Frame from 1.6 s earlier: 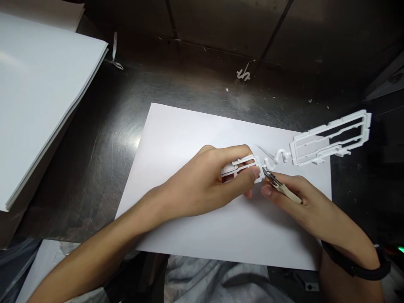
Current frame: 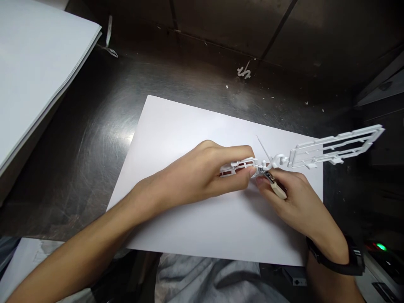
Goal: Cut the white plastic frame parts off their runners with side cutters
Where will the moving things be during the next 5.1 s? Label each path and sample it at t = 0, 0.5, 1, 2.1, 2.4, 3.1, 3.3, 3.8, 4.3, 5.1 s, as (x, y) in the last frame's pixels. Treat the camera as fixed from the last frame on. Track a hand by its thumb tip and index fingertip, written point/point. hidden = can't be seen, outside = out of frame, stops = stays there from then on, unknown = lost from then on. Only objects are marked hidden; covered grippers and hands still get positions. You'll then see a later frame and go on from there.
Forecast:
side cutters with cream handles: (273, 183) (273, 182) (278, 173) (289, 166) (293, 166) (253, 219) (281, 193) (285, 151) (287, 155) (291, 162)
white plastic frame: (239, 167) (238, 165) (239, 160) (234, 147) (234, 147) (232, 150) (234, 150) (237, 156) (233, 151) (234, 164)
white plastic frame: (336, 147) (337, 146) (274, 109) (274, 109) (274, 109) (274, 109) (274, 109) (274, 109) (267, 131) (253, 177)
white S-shaped plastic runner: (275, 161) (275, 160) (272, 133) (272, 133) (272, 133) (272, 133) (272, 133) (272, 133) (266, 135) (254, 140)
left hand: (256, 176)/(251, 183) (258, 175)/(251, 184) (259, 171)/(258, 175) (214, 101)/(260, 111) (214, 103)/(257, 114) (229, 121)/(250, 121) (227, 118)/(254, 120) (228, 114)/(268, 127) (259, 155)/(267, 138) (270, 190)/(257, 166)
right hand: (260, 183)/(269, 195) (260, 182)/(268, 194) (260, 170)/(271, 188) (269, 162)/(269, 175) (271, 160)/(271, 173) (256, 199)/(237, 191) (268, 180)/(265, 180) (278, 152)/(284, 122) unknown

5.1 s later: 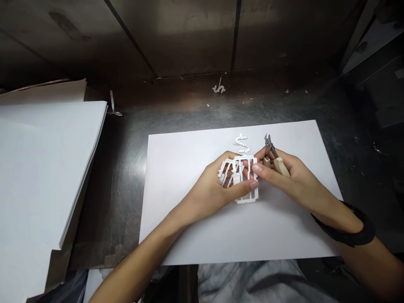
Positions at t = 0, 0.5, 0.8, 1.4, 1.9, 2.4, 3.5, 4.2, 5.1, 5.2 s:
side cutters with cream handles: (274, 157) (293, 142) (287, 147) (279, 149) (285, 141) (280, 159) (273, 174) (271, 177) stops
white plastic frame: (227, 172) (226, 174) (225, 173) (228, 175) (218, 168) (207, 164) (212, 172) (215, 173) stops
white plastic frame: (246, 179) (257, 163) (253, 170) (248, 173) (238, 163) (230, 165) (230, 172) stops
white S-shaped plastic runner: (242, 144) (255, 129) (249, 135) (244, 139) (234, 129) (248, 137) (259, 151) (260, 156) (259, 158) (264, 159)
left hand: (261, 187)/(248, 168) (234, 147)/(246, 152) (244, 155)/(252, 152) (244, 155)/(253, 154) (245, 162)/(246, 148) (238, 162)/(236, 155) (240, 166)/(245, 168) (243, 174)/(242, 173) stops
right hand: (252, 165)/(256, 169) (266, 148)/(269, 156) (260, 153)/(264, 161) (255, 158)/(260, 168) (261, 148)/(263, 145) (261, 162)/(271, 166) (256, 182)/(257, 186) (255, 183)/(273, 192) (257, 180)/(265, 187) (258, 180)/(269, 187)

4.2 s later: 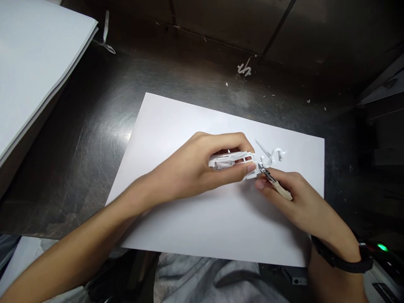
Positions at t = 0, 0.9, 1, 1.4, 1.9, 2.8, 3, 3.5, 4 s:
side cutters with cream handles: (274, 182) (270, 181) (273, 182) (275, 182) (274, 175) (311, 154) (308, 157) (311, 154) (310, 152)
white plastic frame: (222, 161) (222, 160) (222, 161) (223, 162) (221, 157) (230, 165) (231, 166) (235, 172) (233, 170)
white plastic frame: (244, 164) (243, 164) (244, 164) (246, 163) (245, 161) (261, 169) (260, 172) (264, 173) (264, 174)
white S-shaped plastic runner: (271, 157) (268, 158) (273, 161) (277, 161) (304, 120) stops
left hand: (258, 171)/(255, 169) (255, 171)/(252, 169) (256, 173)/(256, 169) (260, 173)/(259, 170) (256, 168)/(253, 161) (243, 130)/(258, 142) (242, 128)/(262, 141) (237, 130)/(269, 143) (240, 132)/(265, 142)
right hand: (255, 183)/(270, 197) (257, 181)/(263, 190) (258, 182)/(267, 191) (266, 182)/(272, 191) (261, 174)/(276, 189) (279, 156)/(281, 171) (278, 157)/(279, 174) (284, 155)/(280, 170) (283, 154)/(282, 171)

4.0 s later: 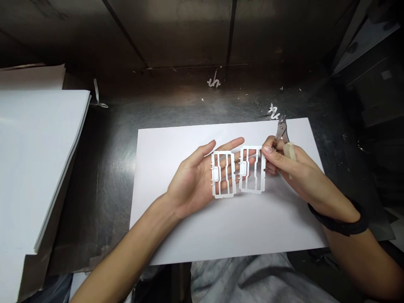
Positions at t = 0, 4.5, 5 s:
side cutters with cream handles: (284, 140) outside hidden

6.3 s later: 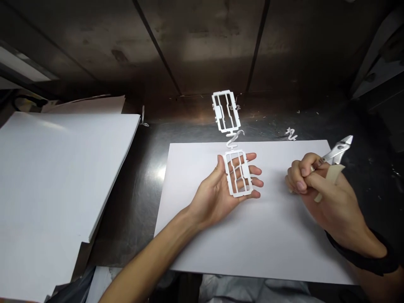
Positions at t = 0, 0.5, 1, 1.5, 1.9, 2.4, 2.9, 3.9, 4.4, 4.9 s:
side cutters with cream handles: (331, 164) (343, 159) (331, 158) (321, 159) (319, 157) (319, 158) (327, 160) (308, 171) (290, 185) (287, 192)
white plastic frame: (238, 173) (245, 180) (249, 187) (236, 182) (239, 185) (238, 176) (243, 184) (241, 180) (245, 180) (244, 183)
white plastic frame: (226, 111) (243, 111) (250, 112) (255, 109) (271, 118) (238, 114) (253, 120) (270, 121) (295, 136) (298, 148)
white S-shaped plastic runner: (232, 140) (243, 147) (247, 152) (243, 148) (252, 150) (238, 144) (247, 150) (251, 153) (265, 164) (269, 170)
left hand: (224, 153)/(256, 156) (236, 158)/(267, 165) (239, 163)/(274, 175) (230, 157)/(255, 175) (254, 178)/(253, 177) (217, 154)/(254, 155) (227, 155)/(263, 164) (257, 172)/(256, 176) (258, 177)/(258, 184) (259, 182)/(258, 196)
right hand: (296, 180)/(308, 178) (308, 172)/(312, 180) (304, 162)/(306, 180) (292, 166)/(292, 167) (300, 156)/(296, 174) (292, 163)/(295, 169) (295, 162)/(293, 165) (283, 174)/(281, 178) (279, 188)/(294, 197) (275, 196)/(282, 204)

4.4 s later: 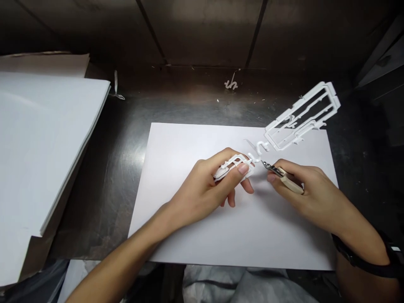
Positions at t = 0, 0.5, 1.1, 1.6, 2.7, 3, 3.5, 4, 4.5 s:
side cutters with cream handles: (283, 177) (279, 184) (281, 185) (281, 185) (278, 179) (289, 168) stops
white plastic frame: (235, 168) (234, 172) (235, 173) (237, 175) (235, 170) (224, 159) stops
white plastic frame: (302, 116) (307, 130) (306, 132) (306, 140) (260, 94) stops
white S-shaped plastic runner: (259, 151) (264, 158) (267, 158) (270, 160) (273, 118) stops
left hand: (251, 166)/(249, 174) (251, 172)/(249, 187) (251, 181)/(252, 188) (250, 180)/(252, 189) (253, 176)/(255, 177) (209, 129)/(235, 126) (196, 124)/(234, 120) (200, 124)/(235, 122) (200, 125)/(232, 123)
right hand: (271, 179)/(286, 190) (266, 187)/(273, 196) (263, 187)/(268, 196) (263, 188)/(275, 198) (263, 178)/(283, 191) (268, 166)/(283, 183) (269, 165)/(280, 181) stops

